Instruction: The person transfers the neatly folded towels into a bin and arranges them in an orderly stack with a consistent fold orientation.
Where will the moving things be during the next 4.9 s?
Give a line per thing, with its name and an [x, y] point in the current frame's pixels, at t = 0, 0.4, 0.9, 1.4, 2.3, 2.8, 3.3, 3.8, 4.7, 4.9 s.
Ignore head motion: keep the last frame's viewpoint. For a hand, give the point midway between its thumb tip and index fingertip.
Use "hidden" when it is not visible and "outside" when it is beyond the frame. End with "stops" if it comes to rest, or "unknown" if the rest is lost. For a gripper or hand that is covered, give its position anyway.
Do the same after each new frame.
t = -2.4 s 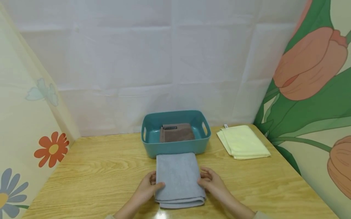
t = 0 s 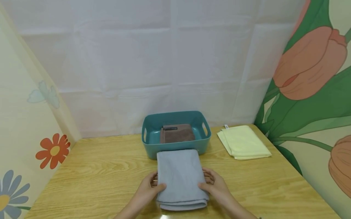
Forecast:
folded blue-gray towel: [180, 178] [181, 177] [181, 173] [183, 170] [183, 164] [183, 160] [182, 155] [179, 148] [179, 138] [178, 136]
left hand: [166, 181] [165, 178] [164, 174] [165, 170] [165, 166] [164, 161] [162, 156] [159, 150] [159, 140] [159, 138]
right hand: [203, 178] [204, 176] [205, 171] [206, 168] [209, 163] [209, 158] [207, 152] [204, 146] [202, 136] [201, 135]

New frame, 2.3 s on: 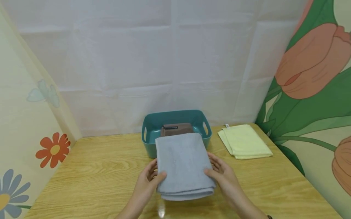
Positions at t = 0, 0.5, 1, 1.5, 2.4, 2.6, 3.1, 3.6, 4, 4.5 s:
folded blue-gray towel: [183, 164] [183, 160] [182, 154] [179, 148] [179, 137] [178, 136] [177, 133] [177, 129] [176, 127] [177, 123]
left hand: [165, 166] [163, 161] [162, 156] [159, 149] [159, 139] [159, 137] [159, 135] [159, 131] [159, 129] [161, 124]
right hand: [209, 163] [209, 158] [208, 152] [204, 146] [202, 136] [201, 134] [201, 132] [200, 128] [199, 126] [199, 122]

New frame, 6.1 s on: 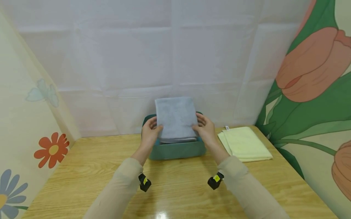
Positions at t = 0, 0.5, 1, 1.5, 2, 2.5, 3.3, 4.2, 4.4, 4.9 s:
folded blue-gray towel: hidden [177, 121] [176, 123] [176, 124] [178, 131] stops

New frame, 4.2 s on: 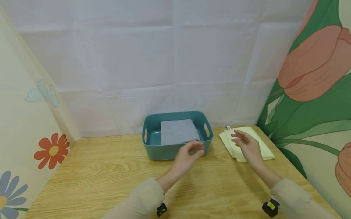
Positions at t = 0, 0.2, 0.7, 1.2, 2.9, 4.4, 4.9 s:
left hand: [207, 149] [212, 152] [221, 157] [228, 157] [236, 152] [240, 152] [239, 154]
right hand: [238, 135] [243, 136] [257, 138] [267, 141] [273, 143] unknown

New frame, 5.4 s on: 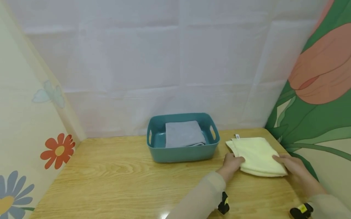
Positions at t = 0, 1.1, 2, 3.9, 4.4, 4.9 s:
folded pale yellow towel: [257, 156] [258, 158] [260, 161] [251, 171] [247, 174] [239, 179]
left hand: [247, 161] [248, 159] [249, 163] [238, 175] [233, 176] [225, 180]

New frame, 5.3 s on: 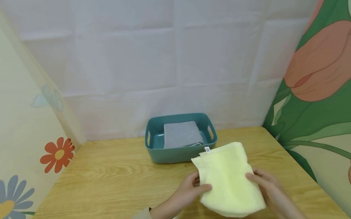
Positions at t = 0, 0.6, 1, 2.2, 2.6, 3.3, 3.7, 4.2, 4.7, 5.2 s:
folded pale yellow towel: [228, 179] [221, 182] [216, 184] [205, 185] [203, 183] [201, 177] [201, 172] [200, 166] [198, 160] [196, 156]
left hand: [215, 181] [207, 187] [202, 190] [189, 191] [187, 189] [183, 182] [182, 177] [180, 169] [180, 163] [179, 158]
right hand: [248, 174] [239, 175] [236, 177] [226, 176] [224, 174] [224, 167] [224, 163] [222, 157] [221, 151] [219, 147]

